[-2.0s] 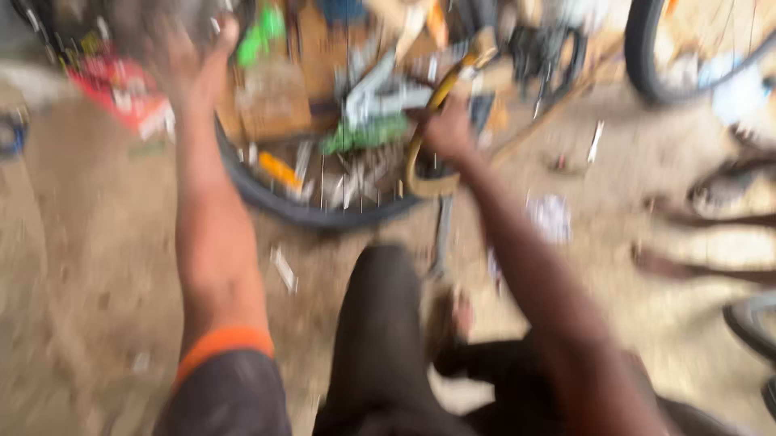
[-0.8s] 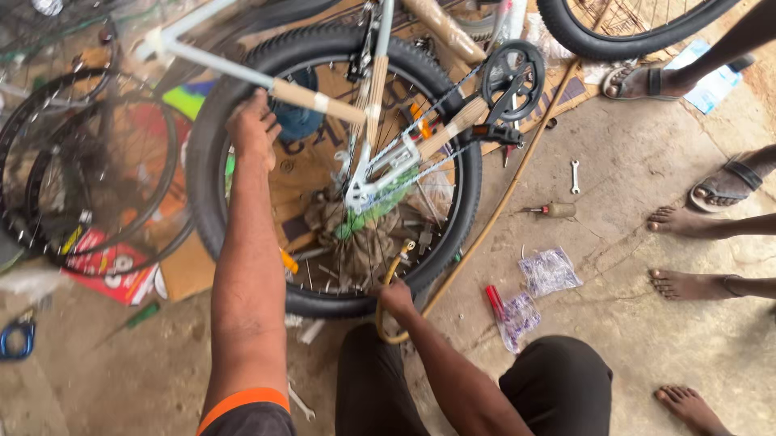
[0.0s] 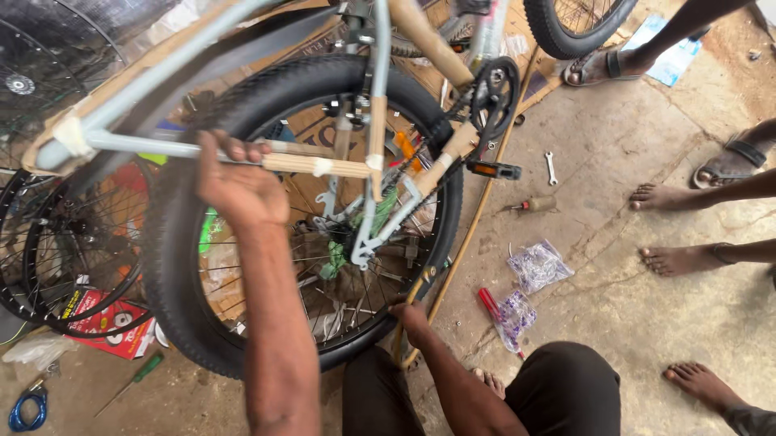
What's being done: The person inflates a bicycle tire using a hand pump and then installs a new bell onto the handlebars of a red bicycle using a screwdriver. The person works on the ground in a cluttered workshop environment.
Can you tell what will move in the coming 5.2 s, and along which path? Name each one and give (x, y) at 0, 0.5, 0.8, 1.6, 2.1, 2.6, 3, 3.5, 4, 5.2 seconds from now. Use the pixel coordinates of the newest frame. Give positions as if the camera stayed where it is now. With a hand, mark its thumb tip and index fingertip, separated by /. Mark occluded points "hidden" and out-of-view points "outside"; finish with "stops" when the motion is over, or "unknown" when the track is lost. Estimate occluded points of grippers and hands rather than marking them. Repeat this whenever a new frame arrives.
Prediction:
pale blue bicycle with knobby tires: (358, 188) (386, 259) (370, 281) (523, 251) (555, 231) (518, 229) (409, 263) (398, 271) (369, 273) (382, 320)
tan air hose with brass nozzle: (418, 339) (484, 285) (524, 173) (517, 329) (568, 360) (531, 315) (454, 286) (446, 299) (435, 307) (388, 387)
pale green plastic wrap: (358, 236) (358, 236) (358, 236) (438, 230) (445, 199) (412, 208) stops
left hand: (198, 140)/(219, 142) (390, 236)/(379, 219) (483, 272)/(468, 242) (420, 275)/(422, 286) (426, 183)/(416, 176) (342, 286)/(351, 278) (180, 413)/(217, 355) (322, 401)/(290, 383) (319, 407)/(294, 392) (302, 415)/(279, 369)
right hand: (390, 305)/(390, 296) (440, 273)/(456, 239) (468, 223)/(468, 204) (619, 288)/(626, 270) (639, 305)/(634, 291) (604, 257)/(586, 246) (502, 215)/(480, 215) (477, 229)/(474, 205) (462, 224)/(459, 201) (344, 404)/(339, 404)

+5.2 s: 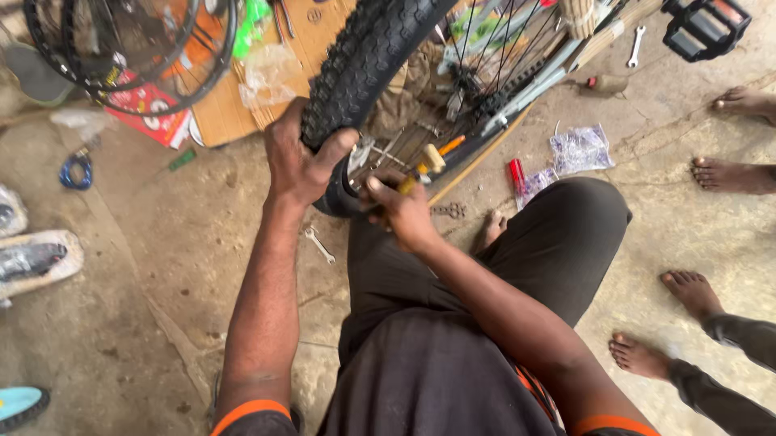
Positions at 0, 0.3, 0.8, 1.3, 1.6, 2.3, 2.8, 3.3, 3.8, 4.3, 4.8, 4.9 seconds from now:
pale blue bicycle with knobby tires: (443, 79) (440, 71) (443, 77) (444, 75) (435, 74) (429, 76) (422, 79) (435, 78) stops
tan air hose with brass nozzle: (418, 182) (389, 182) (387, 179) (387, 173) (386, 169) (424, 173) (452, 223) (419, 209) (403, 192) (399, 197) stops
left hand: (350, 142)/(327, 119) (309, 144)/(342, 119) (307, 147)/(338, 117) (305, 148)/(337, 121) (305, 148)/(334, 127) (306, 143)/(338, 120) (318, 152)/(343, 132) (312, 154)/(348, 127) (299, 152)/(346, 126) (298, 155)/(344, 123) stops
right hand: (375, 184)/(369, 188) (377, 140)/(371, 143) (363, 140)/(359, 149) (362, 137)/(361, 144) (366, 143)/(357, 139) (417, 153)/(409, 159) (575, 169)/(542, 168) (377, 196)/(375, 198) (375, 182)/(369, 184) stops

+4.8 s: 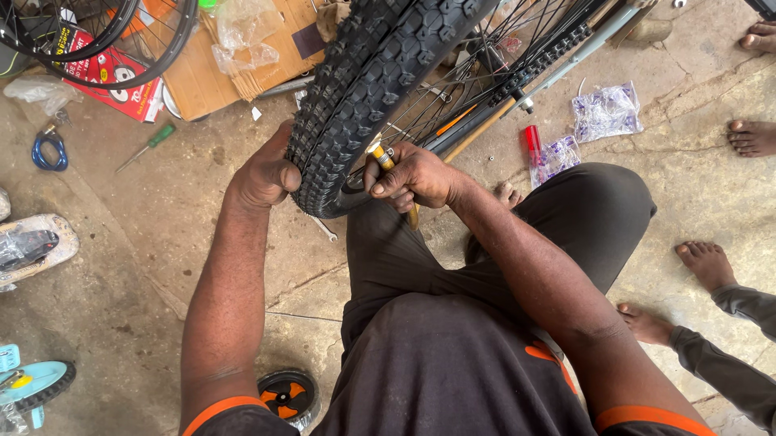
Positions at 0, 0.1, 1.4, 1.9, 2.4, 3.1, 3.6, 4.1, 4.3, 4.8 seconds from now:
pale blue bicycle with knobby tires: (455, 67) (455, 67) (457, 70) (459, 71) (461, 73) (459, 71) (470, 64) (457, 71) (462, 60) (521, 13)
tan air hose with brass nozzle: (410, 206) (411, 207) (411, 210) (413, 209) (413, 209) (414, 211) (413, 214) (416, 221) (418, 223) (424, 222)
left hand: (287, 179)/(334, 115) (288, 177)/(333, 114) (285, 177)/(331, 111) (283, 176)/(326, 106) (284, 176)/(329, 111) (281, 170)/(336, 116) (289, 175)/(358, 108) (267, 168)/(335, 123) (276, 162)/(332, 106) (287, 171)/(339, 96)

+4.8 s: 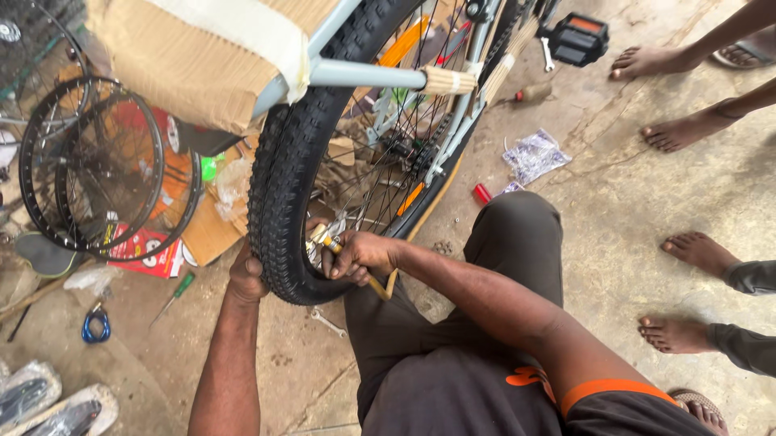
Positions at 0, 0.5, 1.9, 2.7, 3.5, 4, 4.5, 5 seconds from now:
pale blue bicycle with knobby tires: (388, 121) (373, 125) (350, 185) (361, 165) stops
tan air hose with brass nozzle: (388, 285) (389, 272) (372, 287) (413, 268) (405, 290) (370, 274) (365, 273) (364, 276)
left hand: (252, 267)/(291, 208) (305, 268)/(255, 250) (264, 267)/(273, 224) (278, 268)/(288, 253) (311, 273)/(278, 248) (256, 261)/(312, 213) (258, 256)/(300, 208) (257, 255)/(297, 206)
right hand: (334, 277)/(331, 275) (344, 341)/(329, 332) (381, 380)/(360, 371) (441, 215)/(437, 198) (432, 217)/(418, 223) (358, 225)/(345, 257) (356, 217)/(342, 253) (356, 218)/(341, 253)

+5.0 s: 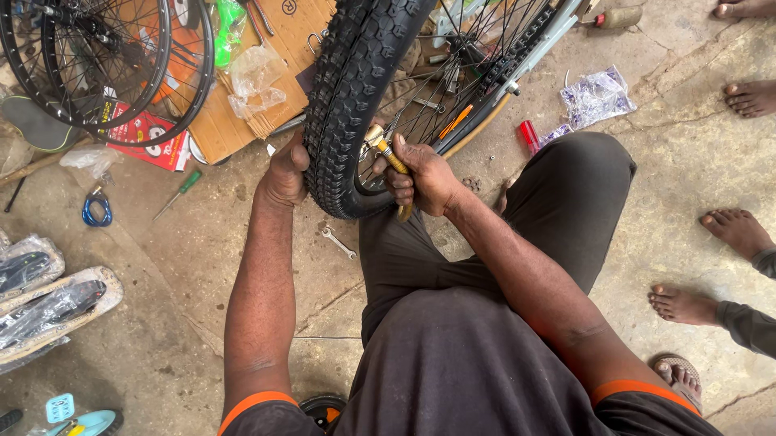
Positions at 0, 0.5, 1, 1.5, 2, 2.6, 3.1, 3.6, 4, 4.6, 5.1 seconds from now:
pale blue bicycle with knobby tires: (430, 67) (436, 71) (446, 60) (465, 65) (480, 48) (401, 141) (410, 134) (431, 108) (445, 92) (462, 60) (459, 68)
tan air hose with brass nozzle: (405, 200) (404, 203) (407, 199) (452, 228) (439, 243) stops
left hand: (293, 155)/(334, 108) (292, 155)/(345, 114) (301, 157)/(365, 120) (345, 169)/(318, 130) (345, 176)/(320, 136) (335, 174)/(319, 139) (336, 173)/(315, 131) (336, 171)/(311, 130) (339, 173)/(315, 132) stops
right hand: (402, 133)/(379, 170) (402, 136)/(379, 173) (394, 143)/(376, 175) (391, 257)/(367, 253) (396, 158)/(385, 149) (377, 135)/(368, 131) (369, 137)/(364, 133) (358, 139)/(356, 151) (367, 132)/(361, 143) (359, 138)/(357, 150) (352, 145)/(354, 161)

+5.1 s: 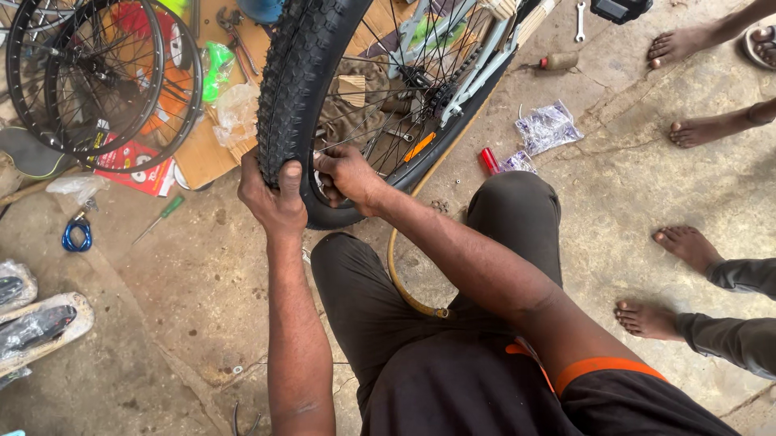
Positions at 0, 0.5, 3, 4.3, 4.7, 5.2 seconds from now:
pale blue bicycle with knobby tires: (394, 85) (389, 74) (450, 67) (442, 53) (419, 32) (369, 16)
left hand: (291, 167)/(272, 145) (292, 167)/(264, 135) (336, 108)/(291, 91) (321, 119)/(280, 97) (337, 116)/(284, 96) (334, 119)/(286, 94)
right hand: (313, 157)/(315, 173) (314, 153)/(315, 169) outside unknown

